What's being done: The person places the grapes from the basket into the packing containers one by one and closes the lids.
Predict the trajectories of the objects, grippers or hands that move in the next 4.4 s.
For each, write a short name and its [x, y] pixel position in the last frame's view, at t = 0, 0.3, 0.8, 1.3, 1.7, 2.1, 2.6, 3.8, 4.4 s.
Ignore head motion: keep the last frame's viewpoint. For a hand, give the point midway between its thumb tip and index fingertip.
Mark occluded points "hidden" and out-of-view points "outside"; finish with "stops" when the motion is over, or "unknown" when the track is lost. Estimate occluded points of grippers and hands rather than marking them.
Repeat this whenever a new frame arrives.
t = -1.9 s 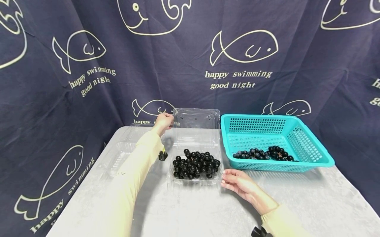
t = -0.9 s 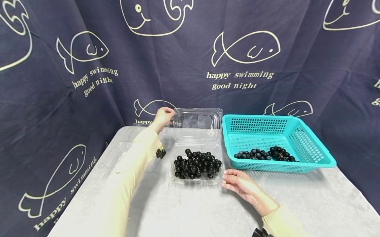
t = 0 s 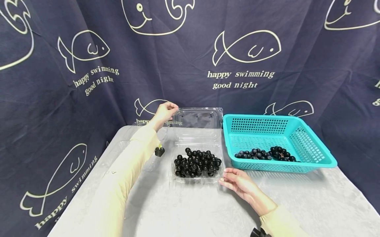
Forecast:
left hand: [181, 108] [182, 109] [181, 111] [179, 114] [179, 115] [179, 119] [178, 121] [178, 131] [177, 135]

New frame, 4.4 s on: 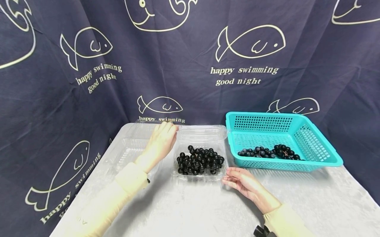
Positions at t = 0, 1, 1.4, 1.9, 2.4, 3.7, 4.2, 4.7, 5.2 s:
left hand: [180, 131] [184, 143] [184, 148] [183, 153] [182, 158] [182, 168] [184, 173] stops

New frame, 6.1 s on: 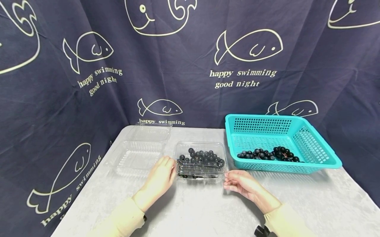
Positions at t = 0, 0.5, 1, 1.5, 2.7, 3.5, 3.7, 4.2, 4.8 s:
right hand: [229, 178] [229, 179] [229, 179] [229, 179] [229, 178] [229, 178] [229, 178] [230, 177] [242, 177]

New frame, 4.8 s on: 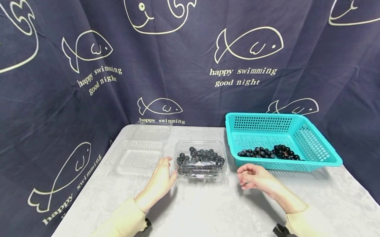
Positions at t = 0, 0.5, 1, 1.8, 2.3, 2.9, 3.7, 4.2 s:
clear plastic clamshell container with black grapes: [201, 161] [200, 161] [200, 161] [201, 161] [201, 161] [200, 158] [200, 153] [200, 150]
left hand: [177, 165] [192, 166] [206, 169] [210, 172] [210, 172] [210, 167] [209, 162] [209, 158]
right hand: [242, 175] [246, 168] [251, 161] [255, 161] stops

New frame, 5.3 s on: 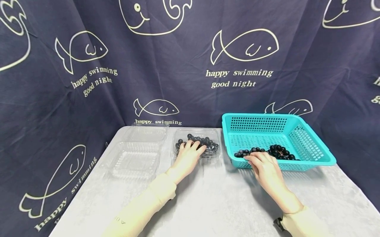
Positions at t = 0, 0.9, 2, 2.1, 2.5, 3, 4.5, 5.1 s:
clear plastic clamshell container with black grapes: [197, 145] [197, 141] [197, 136] [197, 136] [197, 134] stops
left hand: [205, 152] [205, 145] [205, 139] [205, 139] [206, 137] [205, 135] [204, 137] [194, 137]

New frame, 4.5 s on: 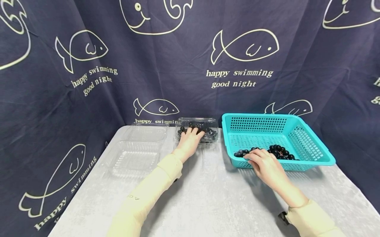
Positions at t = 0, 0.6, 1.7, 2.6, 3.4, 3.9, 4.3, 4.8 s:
left hand: [204, 136] [194, 137] [172, 139] [148, 143] [131, 148] [123, 149] [120, 148] [115, 148]
right hand: [251, 160] [251, 160] [251, 160] [251, 160] [251, 153] stops

